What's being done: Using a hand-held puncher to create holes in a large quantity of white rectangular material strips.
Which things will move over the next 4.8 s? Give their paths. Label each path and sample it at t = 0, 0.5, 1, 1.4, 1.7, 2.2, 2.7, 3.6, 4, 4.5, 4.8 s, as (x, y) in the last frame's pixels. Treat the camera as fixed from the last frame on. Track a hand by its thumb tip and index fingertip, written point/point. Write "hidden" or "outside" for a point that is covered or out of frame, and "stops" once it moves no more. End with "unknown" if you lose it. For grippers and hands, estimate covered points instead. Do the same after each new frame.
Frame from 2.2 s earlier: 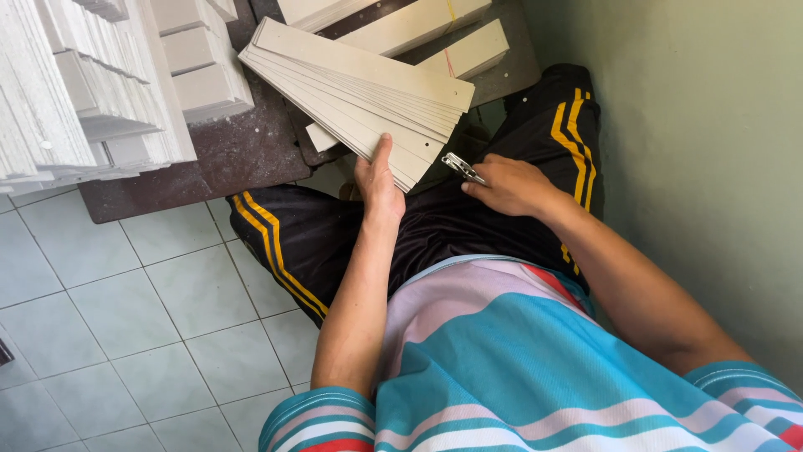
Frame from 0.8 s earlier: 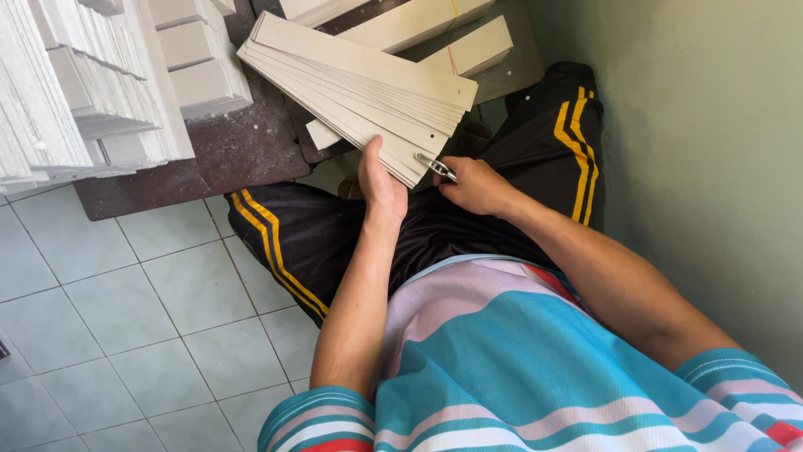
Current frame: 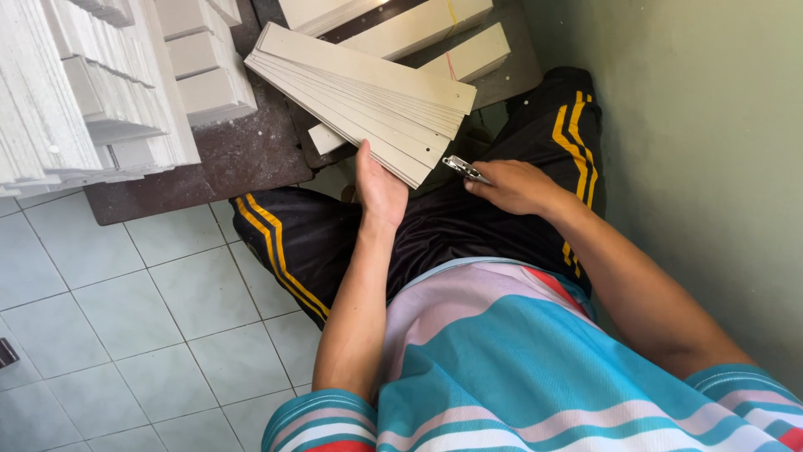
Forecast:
metal hand-held hole puncher: (465, 169) (459, 172) (458, 174) (452, 171) (438, 174) (439, 170) (442, 165) (444, 175) (439, 174) (441, 163) (459, 172)
left hand: (362, 130)/(372, 121) (376, 144)/(380, 133) (379, 146)/(378, 139) (378, 150)/(376, 146) (379, 148)/(375, 144) (387, 140)/(382, 134) (390, 143)/(382, 140) (392, 134)/(383, 135) (388, 130)/(384, 129) (387, 134)/(381, 134) (374, 131)/(375, 128)
right hand: (465, 185)/(477, 188) (463, 188)/(477, 195) (461, 186)/(474, 193) (454, 185)/(467, 190) (441, 188)/(456, 193) (443, 189)/(440, 185) (446, 183)/(446, 177) (445, 188)/(456, 194) (439, 193)/(437, 189) (449, 181)/(456, 177) (459, 186)/(471, 193)

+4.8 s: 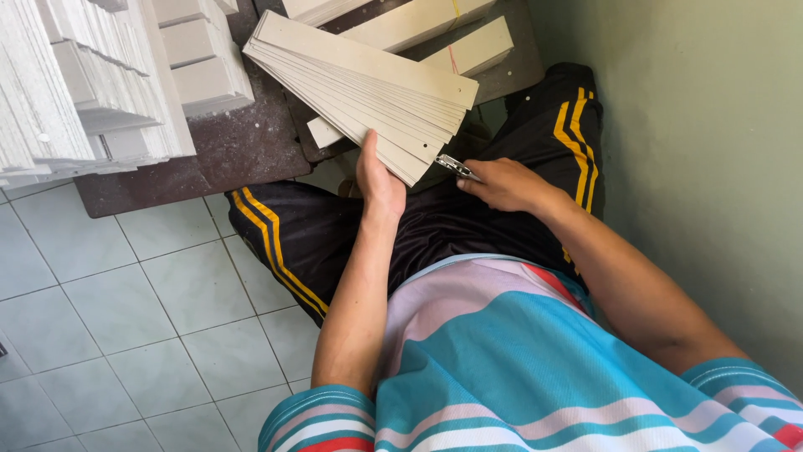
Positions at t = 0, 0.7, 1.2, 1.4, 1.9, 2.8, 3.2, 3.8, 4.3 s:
metal hand-held hole puncher: (459, 168) (453, 172) (437, 169) (438, 168) (443, 160) (435, 173) (435, 172) (445, 163) (463, 165)
left hand: (375, 125)/(375, 122) (376, 138)/(377, 132) (379, 134)/(379, 127) (382, 133)/(379, 124) (389, 133)/(381, 129) (389, 128)/(381, 126) (386, 130)/(380, 125) (393, 130)/(384, 127) (362, 139)/(372, 129)
right hand: (460, 182)/(471, 189) (453, 186)/(462, 191) (435, 187)/(440, 188) (439, 189)/(437, 184) (447, 178)/(454, 180) (434, 186)/(445, 191) (435, 194)/(432, 189) (450, 181)/(454, 182) (461, 184)/(476, 187)

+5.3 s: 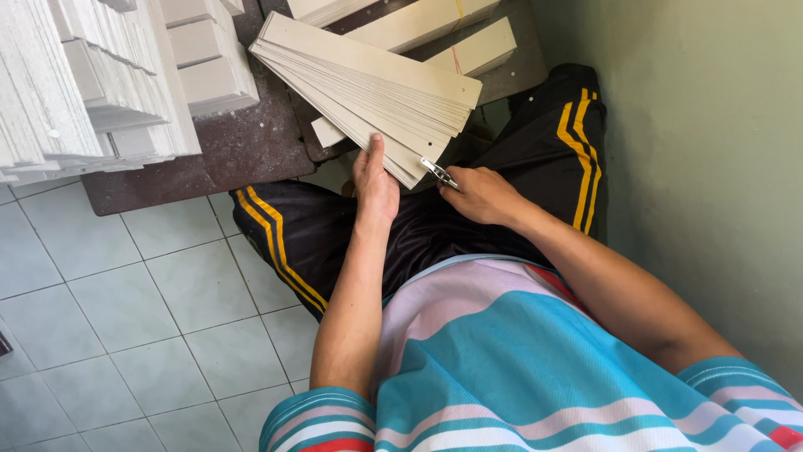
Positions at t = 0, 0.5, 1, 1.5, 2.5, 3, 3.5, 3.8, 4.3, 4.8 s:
metal hand-held hole puncher: (442, 175) (437, 170) (444, 160) (462, 169) (437, 169) (438, 168) (443, 162) (444, 162) (441, 174) (436, 170)
left hand: (377, 139)/(380, 132) (380, 134)/(382, 129) (387, 127)/(383, 128) (375, 129)/(380, 118) (379, 130)/(381, 125) (380, 131)/(382, 125) (384, 142)/(382, 138) (389, 129)/(384, 127) stops
right hand: (442, 190)/(450, 194) (436, 190)/(436, 186) (452, 174)/(460, 176) (462, 185)/(474, 187) (439, 183)/(453, 188) (435, 188)/(438, 186) (447, 178)/(458, 169) (450, 180)/(459, 176) (442, 191)/(450, 194) (434, 191)/(433, 187)

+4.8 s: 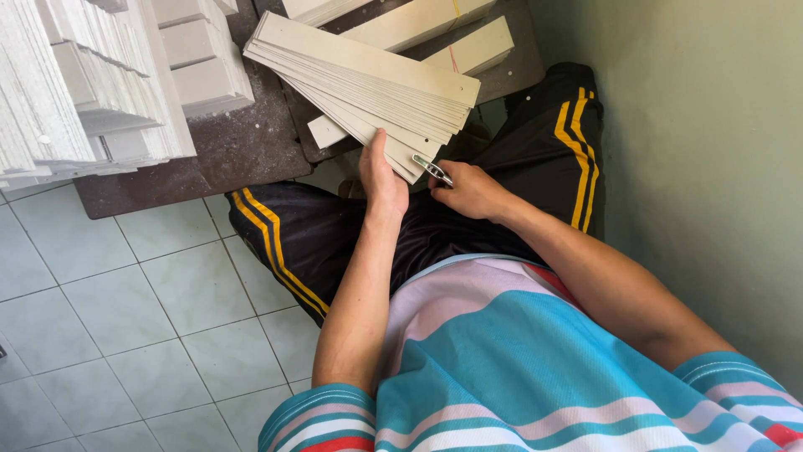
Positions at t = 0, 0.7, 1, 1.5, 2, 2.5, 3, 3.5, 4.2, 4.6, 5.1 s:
metal hand-held hole puncher: (434, 171) (435, 167) (435, 161) (457, 173) (450, 174) (434, 178) (431, 171) (435, 164) (444, 171) (429, 172) (428, 174)
left hand: (383, 126)/(380, 121) (377, 127)/(379, 116) (378, 127)/(379, 120) (354, 131)/(367, 121) (361, 138)/(366, 126) (363, 136)/(365, 129) (368, 132)/(372, 126) (376, 132)/(377, 124) (379, 129)/(376, 128) (382, 125)/(377, 125) (383, 123)/(379, 122)
right hand: (432, 192)/(431, 188) (437, 186)/(435, 182) (438, 181)/(449, 177) (457, 190)/(468, 192) (453, 188)/(465, 195) (435, 192)/(447, 197) (430, 191)/(435, 189) (439, 181)/(438, 176) (445, 187)/(460, 185) (431, 189)/(447, 193) (427, 189)/(439, 191)

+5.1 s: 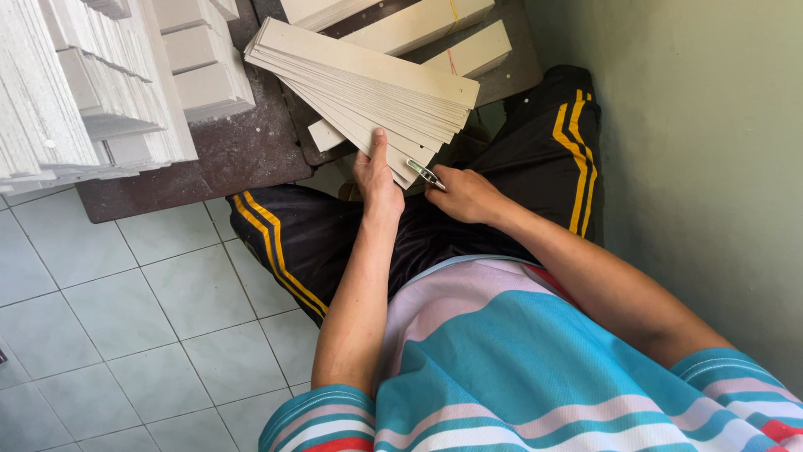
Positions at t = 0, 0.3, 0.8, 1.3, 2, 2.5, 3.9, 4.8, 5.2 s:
metal hand-held hole puncher: (428, 176) (429, 174) (435, 167) (442, 184) (427, 179) (429, 177) (447, 140) (549, 130) (549, 119)
bunch of white rectangular strips: (361, 94) (360, 94) (362, 96) (360, 96) (361, 94) (361, 93) (346, 93) (395, 50) (390, 52)
left hand: (383, 125)/(379, 125) (380, 127)/(377, 123) (375, 140)/(376, 137) (377, 130)/(379, 130) (379, 126)/(382, 125) (378, 125)/(380, 123) (396, 113)/(378, 121) (370, 127)/(350, 117) (385, 104)/(366, 62)
right hand: (427, 191)/(439, 193) (431, 195)/(428, 190) (439, 183)/(454, 183) (440, 198)/(457, 201) (429, 197)/(437, 196) (431, 197)/(427, 192) (434, 156)/(423, 152) (531, 140)/(524, 136) (532, 127)/(524, 123)

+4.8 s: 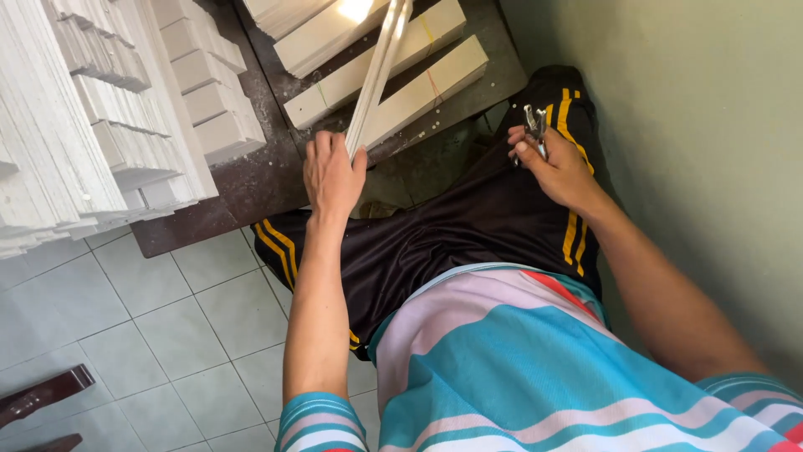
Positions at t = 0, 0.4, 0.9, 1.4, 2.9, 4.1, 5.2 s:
metal hand-held hole puncher: (532, 132) (533, 121) (532, 120) (534, 120) (531, 119) (531, 120) (441, 25)
bunch of white rectangular strips: (376, 78) (372, 80) (371, 87) (312, 46) (378, 91) (337, 88) (314, 78)
left hand: (362, 149)/(343, 143) (375, 127)/(350, 92) (373, 107)/(355, 90) (342, 70)/(319, 61) (371, 119)/(353, 89) (370, 107)/(344, 99) (361, 121)/(353, 115)
right hand: (514, 143)/(509, 140) (516, 131)/(510, 127) (519, 128)/(510, 128) (519, 127)/(510, 127) (515, 128)/(512, 128) (515, 129)/(511, 129) (404, 59)/(388, 48)

